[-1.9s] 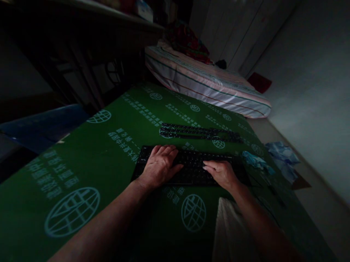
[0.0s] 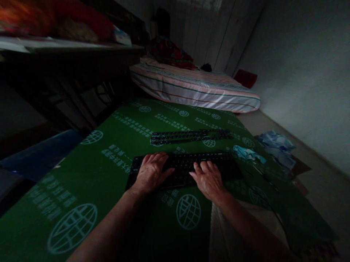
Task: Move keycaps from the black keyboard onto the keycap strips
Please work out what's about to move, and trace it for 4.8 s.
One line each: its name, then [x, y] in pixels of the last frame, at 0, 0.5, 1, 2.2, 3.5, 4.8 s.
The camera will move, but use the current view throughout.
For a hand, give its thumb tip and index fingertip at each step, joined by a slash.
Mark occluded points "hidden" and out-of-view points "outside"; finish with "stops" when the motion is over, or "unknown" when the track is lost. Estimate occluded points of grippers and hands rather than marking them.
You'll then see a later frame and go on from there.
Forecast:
right hand: [191, 173]/[194, 164] [194, 173]/[195, 165] [194, 173]/[195, 165] [209, 164]/[205, 162] stops

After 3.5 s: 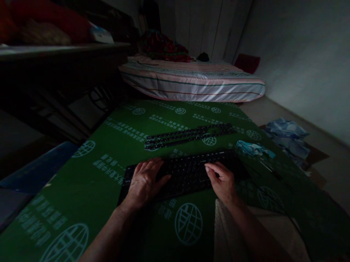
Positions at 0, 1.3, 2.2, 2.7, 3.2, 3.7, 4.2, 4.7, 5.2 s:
black keycap: hidden hidden hidden hidden [215, 165] [213, 162] [203, 140] [196, 131] hidden
left hand: [169, 176]/[165, 163] [168, 175]/[163, 162] [167, 174]/[163, 162] [167, 174]/[163, 162] [167, 174]/[164, 162] [167, 175]/[163, 163] [164, 176]/[161, 163] [163, 180]/[161, 164] [163, 179]/[161, 164]
right hand: [209, 168]/[203, 166] [207, 167]/[202, 166] [206, 167]/[201, 167] [207, 166]/[204, 164] [220, 161]/[215, 159] [216, 160]/[213, 160] [204, 141]/[201, 140] [195, 132]/[197, 129] [193, 127]/[195, 128]

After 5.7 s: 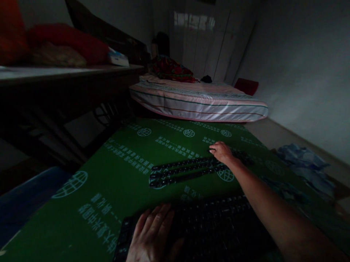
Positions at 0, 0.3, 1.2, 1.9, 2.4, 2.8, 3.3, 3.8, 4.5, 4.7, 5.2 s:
left hand: [175, 236]/[174, 211] [175, 238]/[173, 212] [184, 234]/[178, 211] [186, 234]/[179, 211] [186, 234]/[179, 211] [186, 234]/[179, 210] [185, 233]/[179, 209] [185, 231]/[177, 207] [185, 227]/[176, 202] [183, 222]/[177, 196] [183, 223]/[178, 193]
right hand: [210, 151]/[209, 149] [208, 152]/[206, 150] [227, 217]/[221, 214] [227, 223]/[221, 219] [227, 234]/[220, 218] [225, 235]/[219, 218] [228, 237]/[223, 220] [245, 224]/[240, 208] [229, 228]/[228, 206] [228, 221]/[229, 201] [229, 219]/[229, 203]

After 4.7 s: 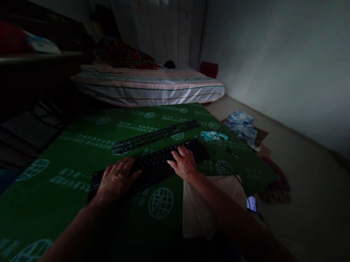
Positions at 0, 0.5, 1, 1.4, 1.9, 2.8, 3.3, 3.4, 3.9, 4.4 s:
left hand: [138, 171]/[133, 160] [138, 173]/[134, 158] [142, 172]/[135, 157] [144, 168]/[139, 157] [155, 170]/[148, 154] [161, 170]/[154, 155] [165, 171]/[158, 155] stops
right hand: [168, 161]/[172, 152] [169, 160]/[172, 153] [169, 160]/[172, 153] [170, 160]/[172, 153] [170, 160]/[172, 153] [171, 162]/[172, 155] [171, 163]/[172, 156] [171, 163]/[172, 156] [178, 157]/[179, 151] [186, 153]/[189, 148]

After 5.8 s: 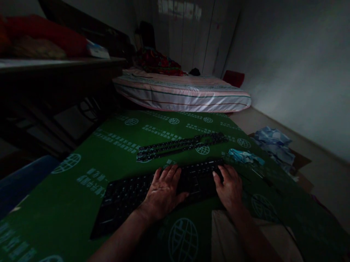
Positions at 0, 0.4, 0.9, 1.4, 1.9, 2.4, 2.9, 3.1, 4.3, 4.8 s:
black keycap: hidden hidden hidden hidden [208, 132] [215, 133] [213, 133] [213, 134] hidden hidden
left hand: [185, 192]/[181, 171] [188, 198]/[185, 175] [187, 198]/[184, 177] [183, 197]/[183, 177] [185, 197]/[183, 177] [184, 195]/[182, 176] [182, 195]/[181, 177] [182, 195]/[182, 177] [185, 196]/[187, 180] [183, 197]/[185, 181]
right hand: [215, 173]/[217, 167] [214, 175]/[215, 168] [205, 143]/[202, 140] [200, 142]/[195, 138] [208, 135]/[205, 131] [214, 136]/[211, 132] [213, 137]/[211, 134] [213, 138]/[211, 135] [212, 152]/[208, 149] [202, 141]/[199, 136]

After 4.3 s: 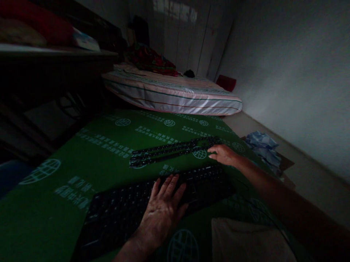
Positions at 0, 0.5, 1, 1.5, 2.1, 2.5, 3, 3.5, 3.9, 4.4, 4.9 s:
black keycap: hidden hidden hidden hidden [193, 140] [193, 140] [199, 144] [198, 184] [198, 187] [201, 188] hidden
left hand: [184, 203]/[185, 186] [182, 205]/[184, 187] [180, 204]/[184, 187] [181, 204]/[184, 187] [180, 204]/[183, 187] [183, 205]/[184, 188] [187, 203]/[186, 187] [180, 197]/[181, 183] [170, 191]/[176, 180] [173, 194]/[179, 183] [146, 174]/[152, 167]
right hand: [210, 157]/[206, 153] [199, 144]/[196, 140] [197, 144]/[191, 140] [196, 143]/[190, 139] [195, 144]/[189, 139] [195, 144]/[189, 139] [198, 152]/[191, 145] [200, 191]/[192, 184] [200, 193]/[192, 186] [202, 194]/[194, 185] [203, 194]/[197, 184]

